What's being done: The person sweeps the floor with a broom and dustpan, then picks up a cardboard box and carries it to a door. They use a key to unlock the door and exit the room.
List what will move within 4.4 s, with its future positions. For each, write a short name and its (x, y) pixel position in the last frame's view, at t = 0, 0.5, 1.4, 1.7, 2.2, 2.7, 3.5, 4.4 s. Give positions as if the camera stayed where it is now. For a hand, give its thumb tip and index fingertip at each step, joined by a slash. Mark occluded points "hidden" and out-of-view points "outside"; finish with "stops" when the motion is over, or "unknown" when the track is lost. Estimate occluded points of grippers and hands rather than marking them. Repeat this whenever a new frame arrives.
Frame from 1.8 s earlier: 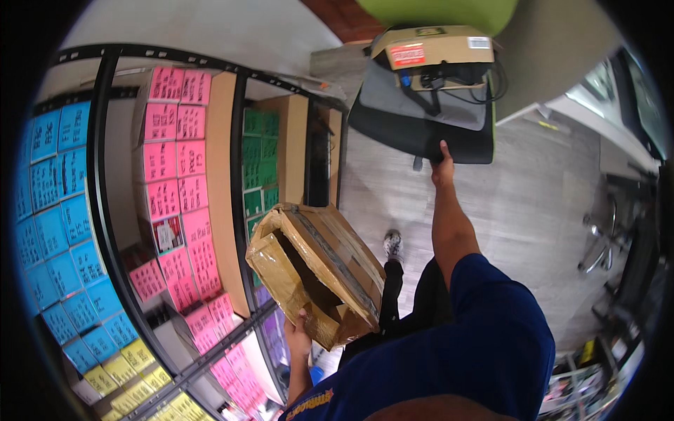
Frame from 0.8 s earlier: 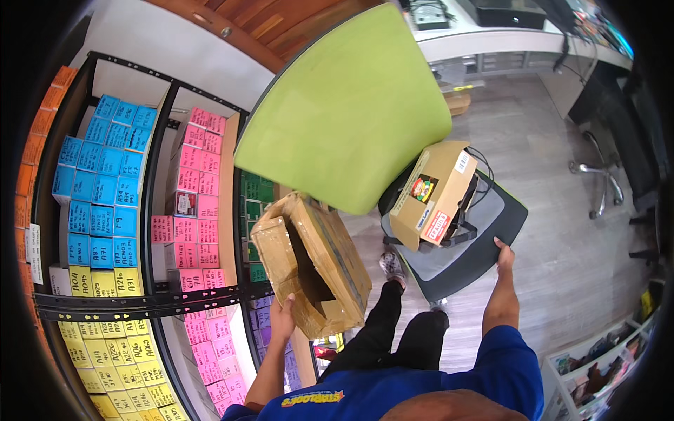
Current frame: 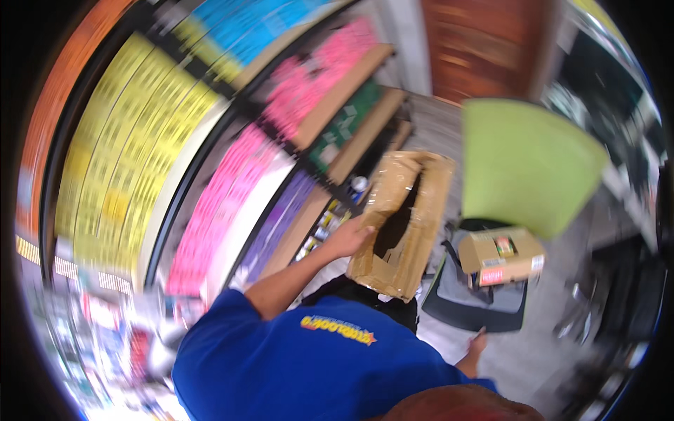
open taped cardboard box: (400, 223) (307, 290) (220, 382) (218, 380) (220, 365) (270, 354) (356, 207) (417, 69)
green-backed office chair: (500, 226) (433, 254) stops
bunch of keys on a carabiner: hidden hidden (163, 303) (168, 305) (180, 346) (275, 338) (366, 161) (432, 16)
left hand: (372, 229)/(373, 220) (292, 304)/(294, 293) (230, 398)/(230, 395) (226, 396)/(227, 393) (220, 382)/(220, 376) (249, 357)/(253, 348) (326, 209)/(336, 194) (398, 72)/(400, 70)
right hand: (481, 324)/(478, 328) (438, 290)/(441, 292) (165, 309)/(170, 307) (166, 306)/(172, 304) (181, 348)/(188, 348) (281, 335)/(280, 328) (369, 173)/(378, 157) (433, 11)/(431, 13)

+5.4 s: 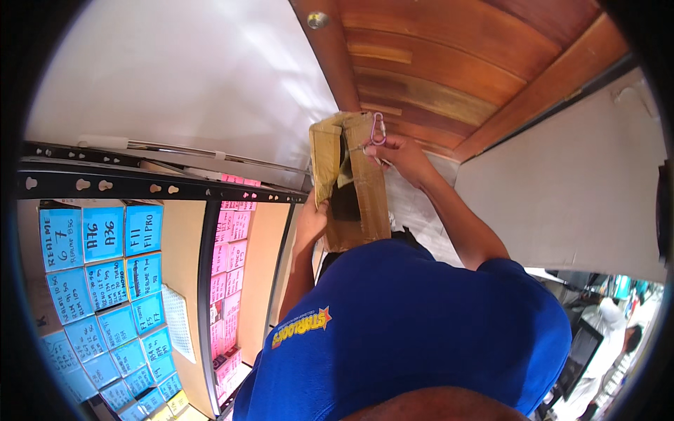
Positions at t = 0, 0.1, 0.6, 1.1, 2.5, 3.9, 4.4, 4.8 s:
open taped cardboard box: (350, 179) (348, 177) (345, 173) stops
bunch of keys on a carabiner: (377, 137) (369, 137) (336, 132) (349, 105) (384, 133) (389, 136) (389, 136) (384, 124)
left hand: (324, 201)/(320, 184) (324, 199)/(319, 183) (321, 189)/(318, 175) (319, 186)/(315, 172) (319, 190)/(318, 180) (320, 184)/(321, 172) stops
right hand: (369, 150)/(363, 147) (366, 146)/(357, 142) (353, 121)/(340, 117) (360, 82)/(351, 87) (387, 131)/(375, 114) (397, 127)/(388, 117) (396, 127)/(385, 118) (393, 129)/(371, 101)

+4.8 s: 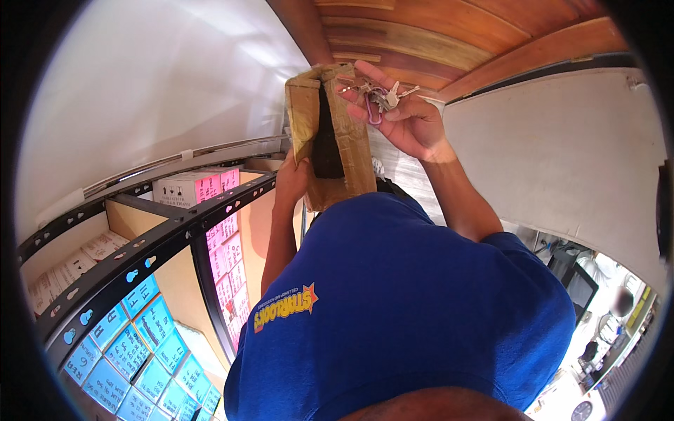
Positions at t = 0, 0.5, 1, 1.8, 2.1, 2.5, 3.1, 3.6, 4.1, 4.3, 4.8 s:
open taped cardboard box: (329, 137) (321, 143) (331, 118) (346, 132) (338, 142) (333, 139) stops
bunch of keys on a carabiner: (381, 99) (354, 73) (348, 62) (342, 49) (283, 14) (275, 7) (281, 8) (284, 3) outside outside outside
left hand: (305, 159)/(302, 146) (301, 157)/(302, 148) (303, 133)/(306, 123) (322, 153)/(314, 135) (321, 160)/(311, 141) (317, 159)/(306, 142) (316, 160)/(304, 142) (314, 160)/(303, 143) (317, 159)/(307, 141) (317, 159)/(306, 141) (314, 162)/(302, 143)
right hand: (392, 104)/(359, 68) (375, 70)/(353, 68) (393, 87)/(397, 81) (341, 31)/(332, 35) outside outside outside outside outside outside outside

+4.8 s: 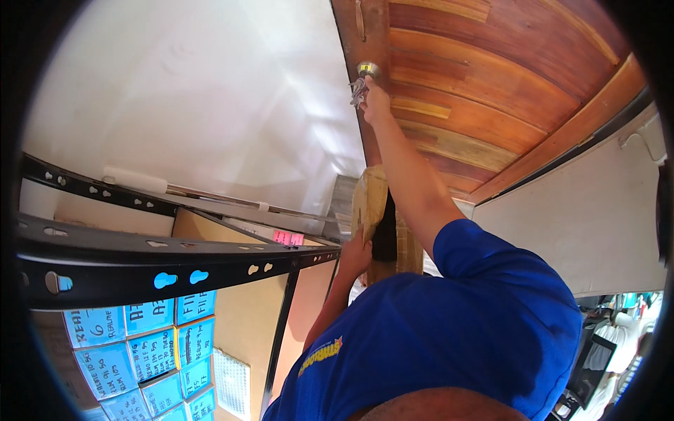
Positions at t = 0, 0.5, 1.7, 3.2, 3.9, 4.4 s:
open taped cardboard box: (384, 224) (380, 224) (383, 222) (384, 228) (396, 292) (402, 341)
bunch of keys on a carabiner: (358, 93) (362, 93) (363, 98) (362, 137) stops
wooden panel door: (474, 89) (474, 89) (474, 89) (472, 73) (491, 140) (501, 270)
left hand: (369, 242)/(360, 224) (366, 242)/(358, 226) (368, 241)/(359, 226) (367, 251)/(359, 237) (373, 305)/(371, 300) (387, 335)/(392, 330)
right hand: (368, 78)/(362, 82) (370, 79)/(363, 81) (368, 82)/(363, 82) (348, 30)/(340, 52) (393, 129)/(379, 150) (504, 331)/(474, 324)

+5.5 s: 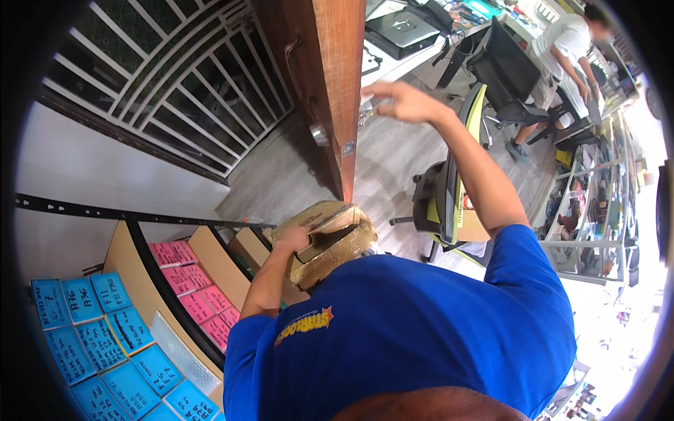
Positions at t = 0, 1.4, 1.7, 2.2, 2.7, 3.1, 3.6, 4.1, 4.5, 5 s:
open taped cardboard box: (326, 240) (318, 231) stops
bunch of keys on a carabiner: (364, 112) (352, 124) (353, 125) (355, 127) (355, 131) (355, 133) (354, 126) (352, 132) (355, 127) (380, 103)
left hand: (304, 238)/(310, 231) (294, 247)/(300, 231) stops
right hand: (372, 107)/(357, 94) (350, 132)/(353, 128) (353, 130)/(353, 129) (360, 126)/(361, 122) (351, 127)/(351, 132) (348, 131)/(349, 139) (356, 130)/(353, 126) (354, 130)/(354, 129) (358, 128)/(358, 127) (375, 100)/(378, 104)

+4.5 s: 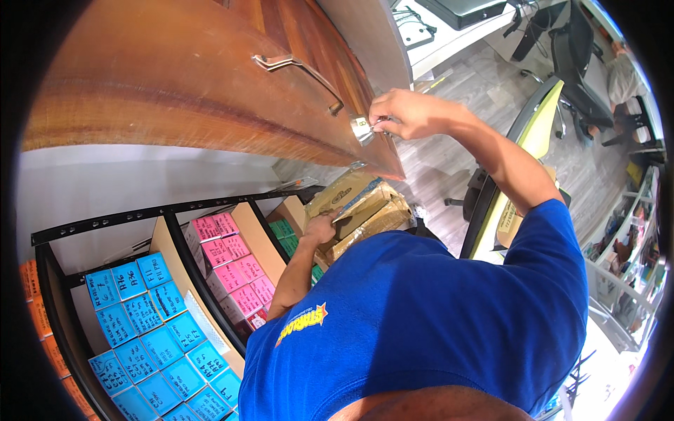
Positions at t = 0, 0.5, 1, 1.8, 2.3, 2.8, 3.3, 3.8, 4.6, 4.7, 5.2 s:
open taped cardboard box: (358, 213) (356, 212) (326, 197) (306, 123) (325, 95) (339, 107) (310, 80) stops
bunch of keys on a carabiner: (379, 124) (402, 103) (262, 207) (306, 114) (310, 91) (293, 52) (302, 30) (285, 18) (302, 20) (312, 23) (320, 17)
left hand: (332, 226)/(340, 208) (330, 225)/(341, 207) (299, 183)/(308, 175) (284, 120)/(283, 122) (303, 95)/(303, 95) (320, 94)/(319, 95) (298, 37)/(308, 39) (277, 30)/(281, 33) (292, 11)/(299, 15) (306, 11)/(311, 10) (311, 1)/(319, 8)
right hand: (381, 127)/(382, 125) (394, 101)/(400, 104) (270, 218)/(273, 216) (323, 92)/(312, 98) (321, 73)/(320, 78) (295, 52)/(300, 47) (309, 27)/(311, 27) (291, 10)/(287, 11) (296, 19)/(297, 27) (308, 16)/(310, 25) (318, 15)/(318, 21)

